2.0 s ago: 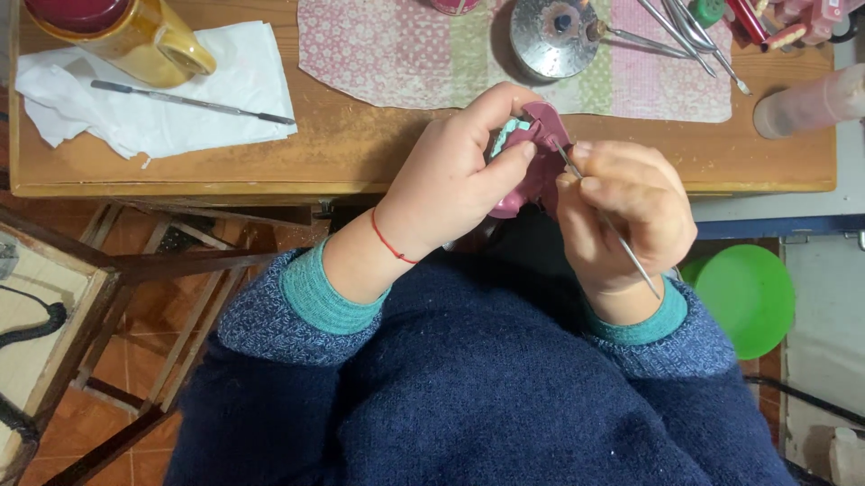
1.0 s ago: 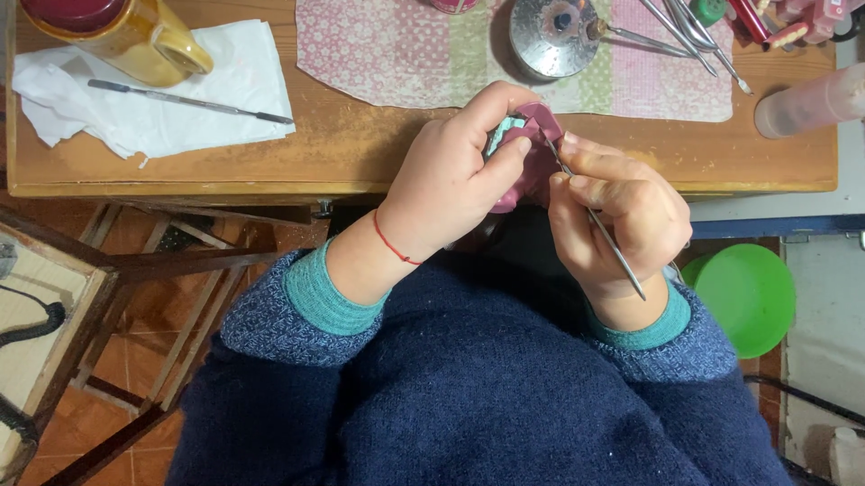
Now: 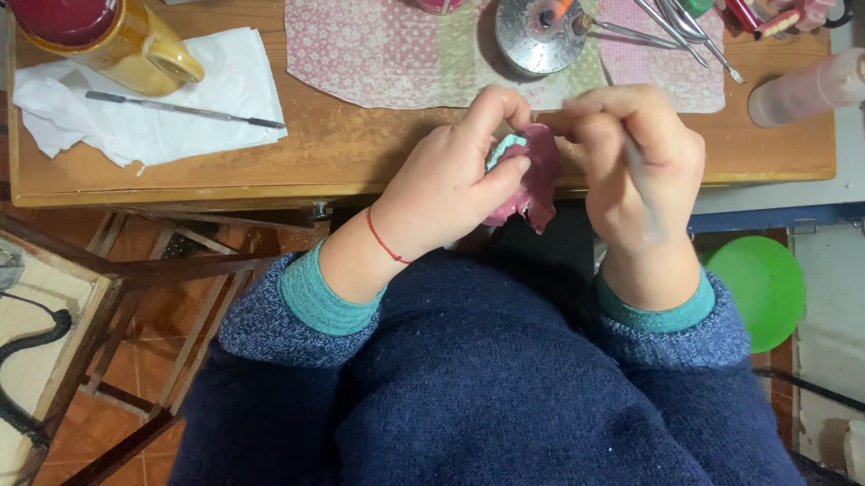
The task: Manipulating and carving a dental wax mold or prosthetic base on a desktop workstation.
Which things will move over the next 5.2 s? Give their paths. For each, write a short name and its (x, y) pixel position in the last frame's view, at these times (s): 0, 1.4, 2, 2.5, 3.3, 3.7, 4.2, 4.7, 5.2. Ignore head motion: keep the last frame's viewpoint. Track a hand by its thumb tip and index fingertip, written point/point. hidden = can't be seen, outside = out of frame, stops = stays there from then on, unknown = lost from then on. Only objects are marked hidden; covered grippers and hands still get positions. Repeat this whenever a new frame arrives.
teal dental cast with pink wax: (522, 173) (520, 178) (523, 181) (515, 166) (499, 156) (450, 118) (540, 136) (585, 163) (582, 166)
metal scalpel: (635, 165) (620, 180) (628, 185) (613, 170) (765, 192) (809, 247) (737, 280) (702, 199) (713, 203)
small pink wax scrap: hidden (542, 146) (552, 145) (541, 142) (726, 150) (760, 186) hidden hidden hidden
left hand: (524, 158)/(521, 117) (526, 157)/(515, 114) (528, 161)/(521, 119) (523, 147)/(515, 93) (491, 132)/(487, 74) (463, 109)/(450, 69) (553, 134)/(556, 96) (600, 158)/(602, 123) (587, 158)/(608, 130)
right hand: (586, 123)/(589, 112) (552, 150)/(606, 163) (565, 149)/(619, 167) (547, 145)/(603, 162) (707, 140)/(760, 165) (765, 205)/(812, 222) (708, 242)/(733, 272) (629, 160)/(698, 188) (633, 161)/(702, 190)

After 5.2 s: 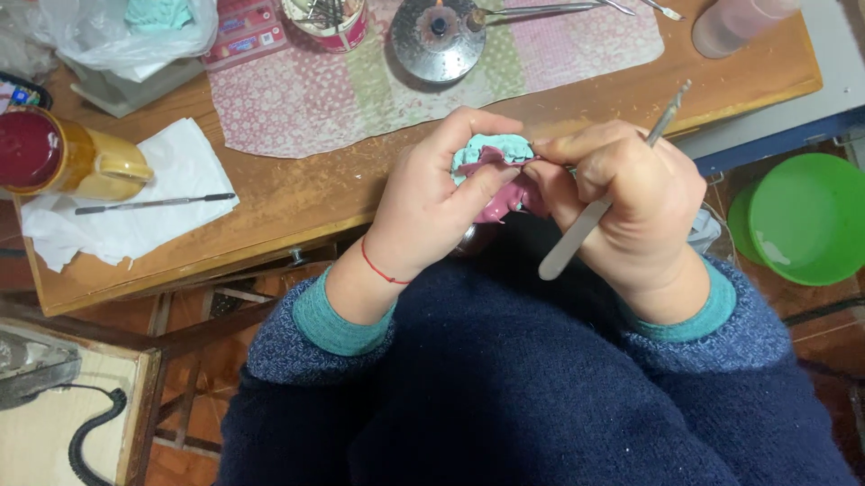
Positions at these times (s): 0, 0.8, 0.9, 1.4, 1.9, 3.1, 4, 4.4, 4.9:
teal dental cast with pink wax: (496, 173) (503, 179) (501, 178) (486, 177) (484, 167) (462, 176) (466, 162) (492, 159) (503, 158)
metal scalpel: (612, 186) (627, 175) (628, 173) (600, 185) (579, 194) (720, 155) (773, 258) (746, 248) (616, 217)
long pink wax scrap: hidden hidden hidden hidden hidden (615, 160) (734, 251) hidden hidden
left hand: (498, 165)/(511, 130) (495, 167)/(502, 128) (494, 168)/(507, 128) (501, 172)/(509, 140) (498, 159)/(502, 128) (474, 165)/(485, 138) (461, 152)/(493, 125) (499, 156)/(512, 116) (516, 166)/(515, 110)
right hand: (524, 163)/(590, 179) (551, 159)/(609, 168) (553, 154)/(610, 167) (526, 169)/(588, 188) (519, 158)/(552, 189) (630, 130)/(704, 149) (750, 239)/(775, 254) (733, 229)/(754, 243) (549, 241)/(604, 209)

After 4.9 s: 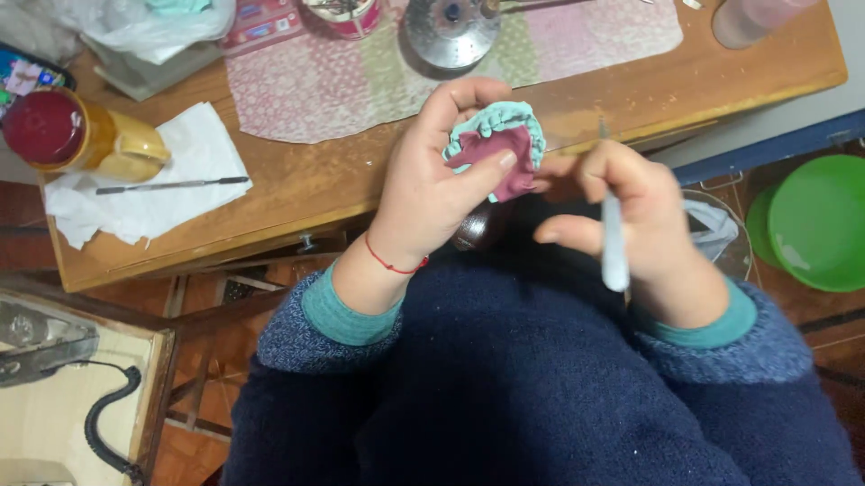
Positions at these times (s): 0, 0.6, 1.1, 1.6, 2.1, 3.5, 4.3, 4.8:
teal dental cast with pink wax: (497, 149) (516, 152) (516, 161) (455, 140) (428, 142) (429, 152) (511, 164) (505, 165)
metal scalpel: (611, 209) (590, 148) (602, 155) (818, 38) (582, 165) (598, 164) outside (642, 168)
plastic alcohol torch bottle: (757, 14) (757, 14) (757, 14) outside (519, 141) (539, 135) outside outside
left hand: (510, 157)/(509, 100) (509, 165)/(497, 105) (501, 161)/(506, 138) (446, 139)/(465, 107) (412, 138)/(431, 100) (407, 115)/(453, 121) (506, 162)/(518, 138) (502, 157)/(514, 138)
right hand: (544, 233)/(600, 201) (525, 144)/(584, 136) (537, 163)/(590, 140) (759, 19)/(841, 21) (509, 178)/(572, 145) (526, 158)/(584, 156) outside (604, 165)/(601, 136)

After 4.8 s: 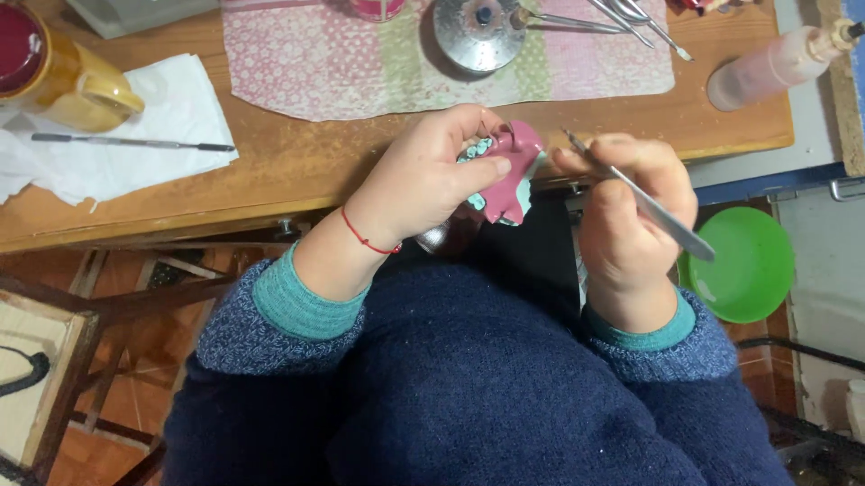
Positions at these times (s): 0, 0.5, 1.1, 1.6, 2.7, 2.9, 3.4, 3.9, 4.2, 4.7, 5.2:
teal dental cast with pink wax: (503, 171) (504, 171) (502, 166) (497, 170) (490, 222) (490, 227) (490, 236) (481, 195) (496, 138) (477, 104) (476, 102)
metal scalpel: (638, 197) (581, 249) (566, 252) (579, 241) (632, 227) (635, 225) (626, 217) outside (794, 121) (676, 171) (619, 177)
plastic alcohol torch bottle: (776, 69) (776, 69) (776, 69) (776, 69) (776, 69) (776, 69) (776, 69) (776, 69) (772, 81) (630, 144) (562, 154)
left hand: (503, 163)/(515, 147) (509, 163)/(516, 145) (509, 159)/(509, 142) (502, 157)/(503, 142) (493, 212)/(509, 200) (494, 219)/(512, 206) (491, 232)/(510, 221) (487, 187)/(507, 179) (496, 145)/(507, 97) (475, 121)/(466, 64) (482, 132)/(455, 63)
right hand: (608, 188)/(603, 161) (523, 188)/(571, 204) (515, 180)/(551, 209) (519, 187)/(557, 201) (566, 234)/(601, 228) (572, 237)/(605, 232) (573, 242)/(600, 227) outside (732, 103)/(800, 105) (594, 178)/(664, 150) (537, 183)/(604, 175)

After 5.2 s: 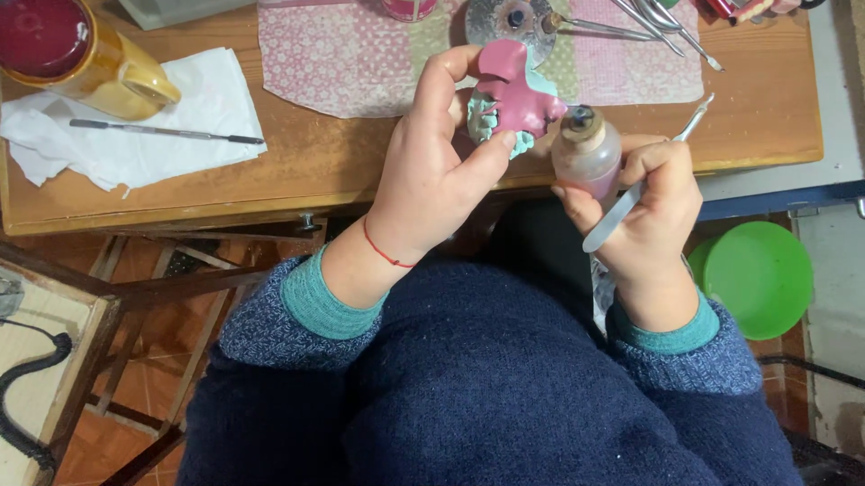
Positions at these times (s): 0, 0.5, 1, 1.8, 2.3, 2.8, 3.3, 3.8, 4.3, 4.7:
teal dental cast with pink wax: (511, 100) (509, 105) (511, 129) (534, 153) (534, 159) (534, 168) (525, 163) (518, 151) (517, 147) (509, 148)
metal scalpel: (645, 182) (653, 187) (817, 120) (656, 209) (640, 215) (619, 217) (622, 223) (622, 236) (623, 246) (618, 254)
plastic alcohol torch bottle: (587, 157) (598, 159) (799, 78) stops
left hand: (514, 130)/(493, 61) (510, 136)/(487, 67) (507, 138)/(519, 98) (521, 155)/(551, 129) (522, 161)/(557, 139) (523, 172)/(552, 151) (514, 169)/(544, 147) (516, 154)/(540, 125) (513, 149)/(524, 113) (509, 151)/(520, 124)
right hand: (560, 185)/(629, 179) (568, 186)/(637, 187) (760, 97)/(816, 97) (608, 212)/(601, 196) (578, 218)/(602, 208) (555, 221)/(574, 215) (569, 222)/(595, 221) (574, 227)/(604, 223) (578, 229)/(612, 227) (576, 236)/(609, 234)

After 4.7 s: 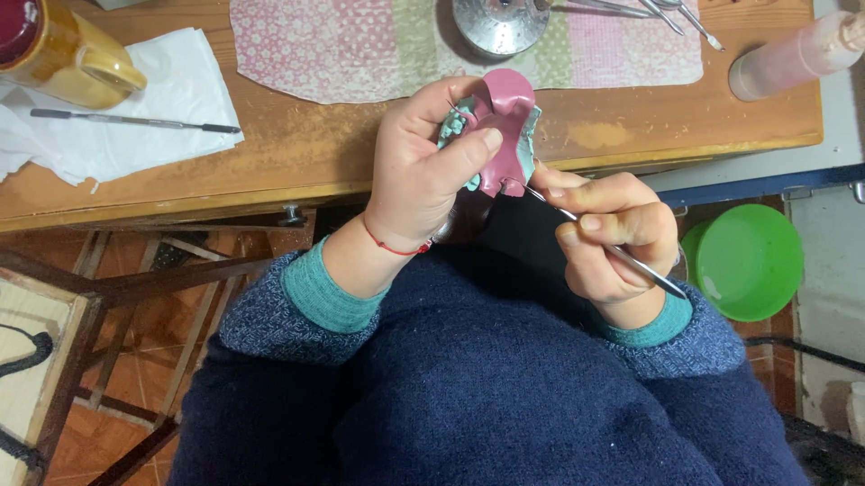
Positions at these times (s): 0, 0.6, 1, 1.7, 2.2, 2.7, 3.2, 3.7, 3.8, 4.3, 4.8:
teal dental cast with pink wax: (492, 132) (472, 72) (499, 86) (518, 103) (508, 93) (506, 97) (496, 104) (494, 116) (495, 118) (492, 103) (503, 125)
metal scalpel: (605, 243) (652, 172) (625, 129) (602, 139) (844, 112) (672, 165) (618, 178) (624, 177) (622, 180) (614, 205) (806, 122)
plastic alcohol torch bottle: (795, 58) (795, 58) (795, 58) (795, 58) (815, 56) (624, 124) (561, 143) (571, 138) (569, 141) (560, 171) (796, 61)
left hand: (492, 136)/(503, 106) (476, 82)/(475, 38) (518, 96)/(494, 55) (532, 111)/(510, 71) (489, 104)/(506, 59) (484, 109)/(514, 61) (476, 112)/(517, 62) (471, 123)/(521, 82) (472, 125)/(520, 82) (470, 111)/(520, 72) (483, 131)/(517, 88)
right hand: (562, 225)/(596, 223) (615, 144)/(620, 117) (573, 109)/(604, 102) (545, 116)/(589, 121) (808, 61)/outside (594, 168)/(674, 143) (539, 172)/(613, 166) (542, 163)/(620, 169) (542, 162)/(618, 171) (540, 196)/(610, 194) (752, 92)/(815, 101)

